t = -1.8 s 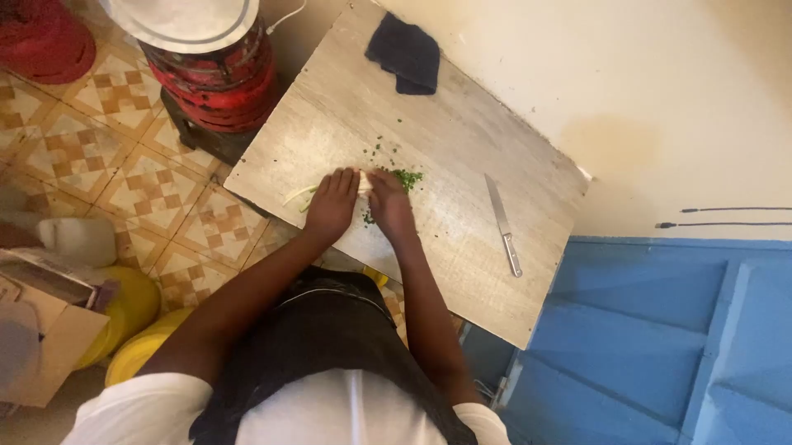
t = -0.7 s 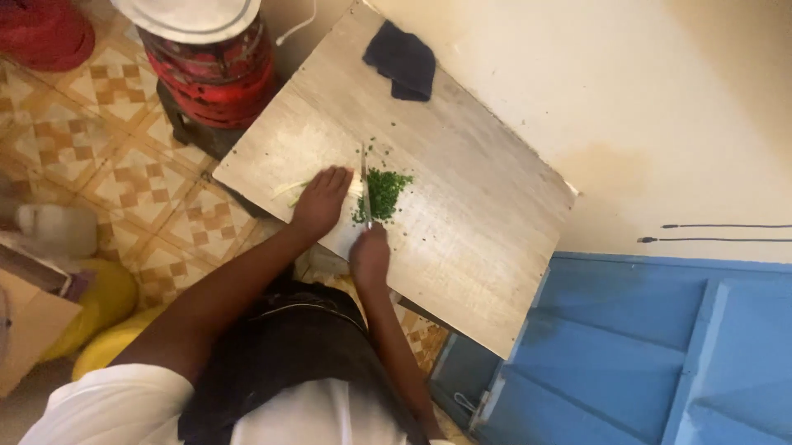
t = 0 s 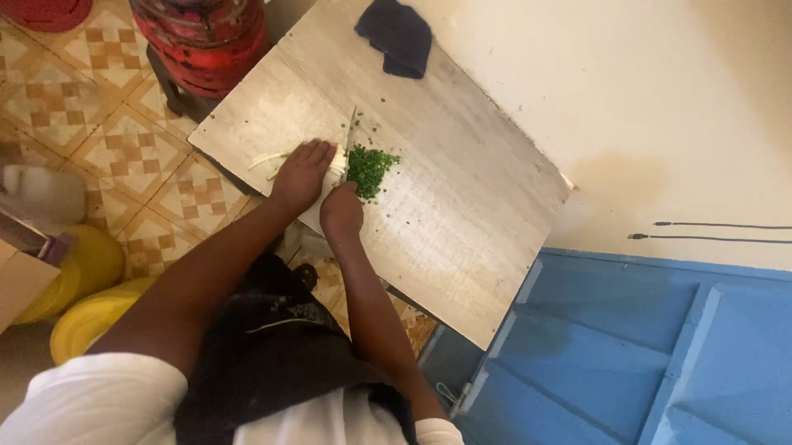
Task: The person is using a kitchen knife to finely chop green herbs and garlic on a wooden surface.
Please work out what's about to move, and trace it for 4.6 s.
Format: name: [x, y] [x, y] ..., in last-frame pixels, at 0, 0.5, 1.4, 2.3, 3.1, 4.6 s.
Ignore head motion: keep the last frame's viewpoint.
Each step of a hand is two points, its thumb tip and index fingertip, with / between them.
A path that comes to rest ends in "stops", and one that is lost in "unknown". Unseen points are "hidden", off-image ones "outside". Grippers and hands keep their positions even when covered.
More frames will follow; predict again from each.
kitchen knife: [348, 157] [350, 173] [331, 181] [330, 171] stops
right hand: [338, 192]/[351, 191] [343, 212]/[359, 212] [323, 219]/[334, 222] [324, 205]/[330, 215] [322, 205]/[328, 213] [329, 201]/[333, 209]

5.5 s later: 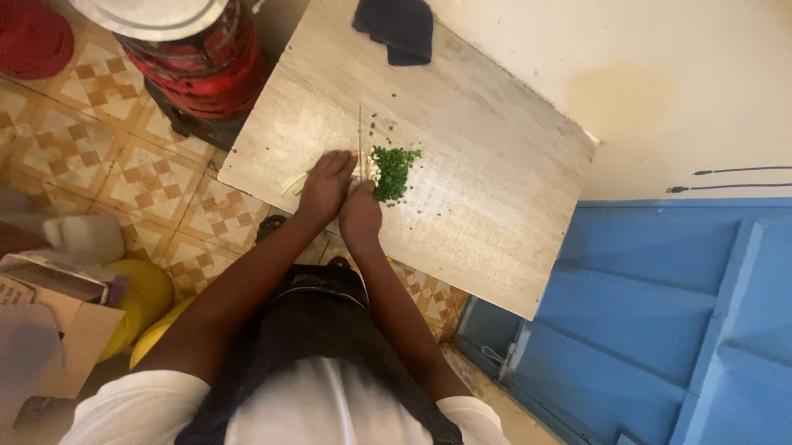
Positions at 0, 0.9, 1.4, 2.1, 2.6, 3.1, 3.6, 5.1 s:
kitchen knife: [360, 156] [360, 190] [360, 208] [361, 188] [361, 197] [361, 207] [363, 184] [363, 183]
right hand: [356, 196]/[371, 189] [356, 226]/[364, 229] [345, 262]/[368, 246] [357, 224]/[368, 224] [360, 244]/[372, 224] [356, 247]/[369, 235] [359, 213]/[368, 219] [357, 215]/[367, 222]

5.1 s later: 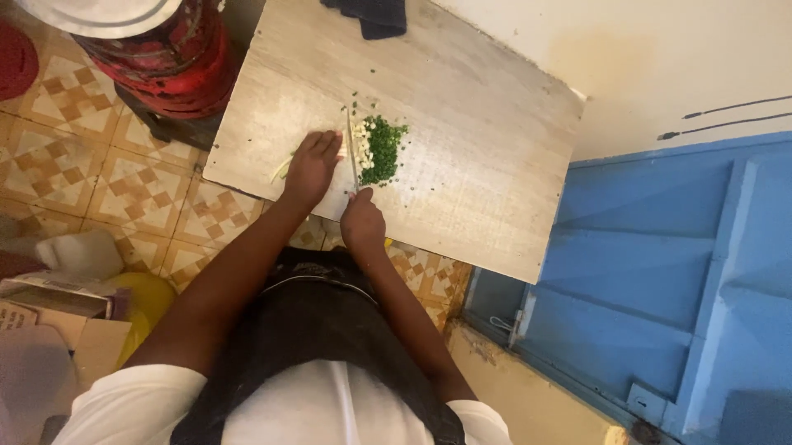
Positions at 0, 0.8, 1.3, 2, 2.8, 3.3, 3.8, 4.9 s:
kitchen knife: [353, 162] [344, 136] [346, 150] [348, 172] [345, 155] [346, 165] [339, 181] [340, 141]
right hand: [351, 196]/[361, 202] [340, 171]/[356, 172] [349, 186]/[361, 185] [347, 210]/[364, 206] [343, 196]/[353, 186] [342, 208]/[354, 196] [334, 225]/[355, 213] [334, 173]/[342, 182]

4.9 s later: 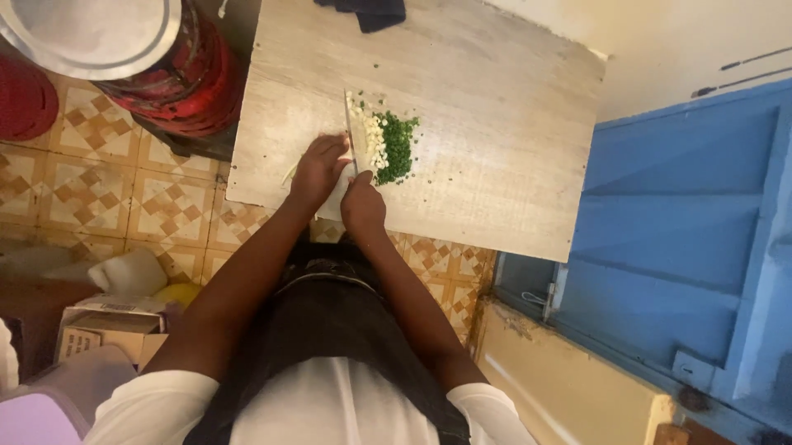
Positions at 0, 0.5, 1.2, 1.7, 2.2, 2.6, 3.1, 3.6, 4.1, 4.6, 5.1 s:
kitchen knife: [353, 146] [349, 133] [349, 136] [355, 141] [358, 151] [346, 148] [347, 139] [344, 137] [346, 130] [348, 148] [347, 155]
right hand: [351, 179]/[359, 186] [349, 168]/[355, 174] [342, 178]/[362, 168] [358, 186]/[376, 171] [359, 186]/[371, 190] [347, 181]/[354, 192] [346, 174]/[353, 182] [343, 172]/[350, 177] [344, 167]/[349, 169] [348, 192]/[361, 176] [350, 194]/[364, 182]

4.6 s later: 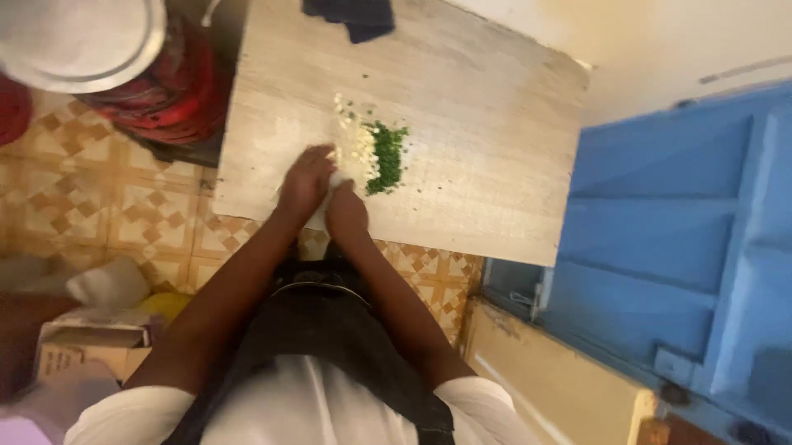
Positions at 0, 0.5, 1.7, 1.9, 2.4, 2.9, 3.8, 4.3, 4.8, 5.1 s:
kitchen knife: [338, 158] [336, 165] [342, 181] [339, 171] [341, 183] [338, 189] [337, 170] [339, 189] [346, 175] [357, 173]
right hand: [339, 203]/[351, 186] [341, 204]/[355, 192] [345, 215]/[353, 221] [343, 202]/[351, 212] [341, 222]/[359, 206] [344, 235]/[361, 219] [337, 207]/[350, 202] [341, 241]/[358, 221] [347, 219]/[365, 204] [356, 207]/[371, 205]

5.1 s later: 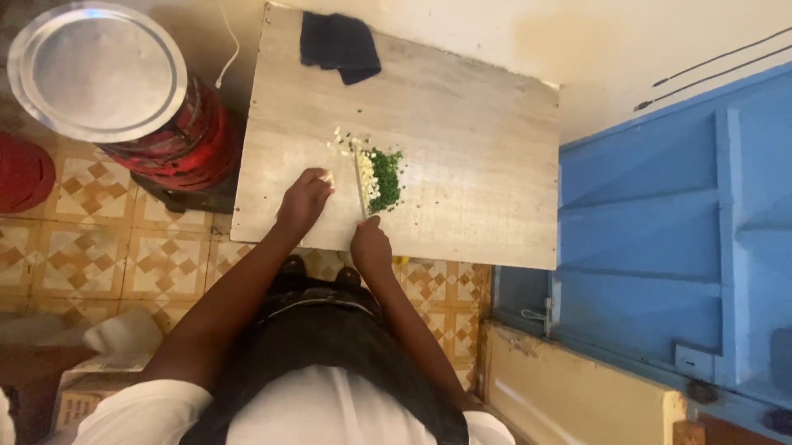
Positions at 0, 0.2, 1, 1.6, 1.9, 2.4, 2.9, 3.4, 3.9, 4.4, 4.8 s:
kitchen knife: [360, 193] [340, 187] [329, 172] [331, 181] [326, 165] [330, 181] [352, 186] [325, 186] [321, 173] [341, 180] [355, 178]
left hand: [334, 188]/[329, 187] [333, 188]/[327, 190] [330, 186]/[328, 183] [324, 185]/[325, 184] [330, 185]/[329, 179] [324, 183]/[326, 182] [325, 185]/[325, 181] [319, 188]/[315, 185] [321, 188]/[315, 179] [312, 193]/[309, 173] [318, 187]/[319, 175]
right hand: [360, 224]/[374, 223] [342, 216]/[352, 224] [329, 203]/[335, 210] [332, 211]/[338, 217] [325, 194]/[337, 200] [331, 220]/[343, 207] [353, 222]/[372, 215] [326, 216]/[336, 225] [321, 202]/[332, 211] [330, 207]/[339, 219] [351, 204]/[352, 213]

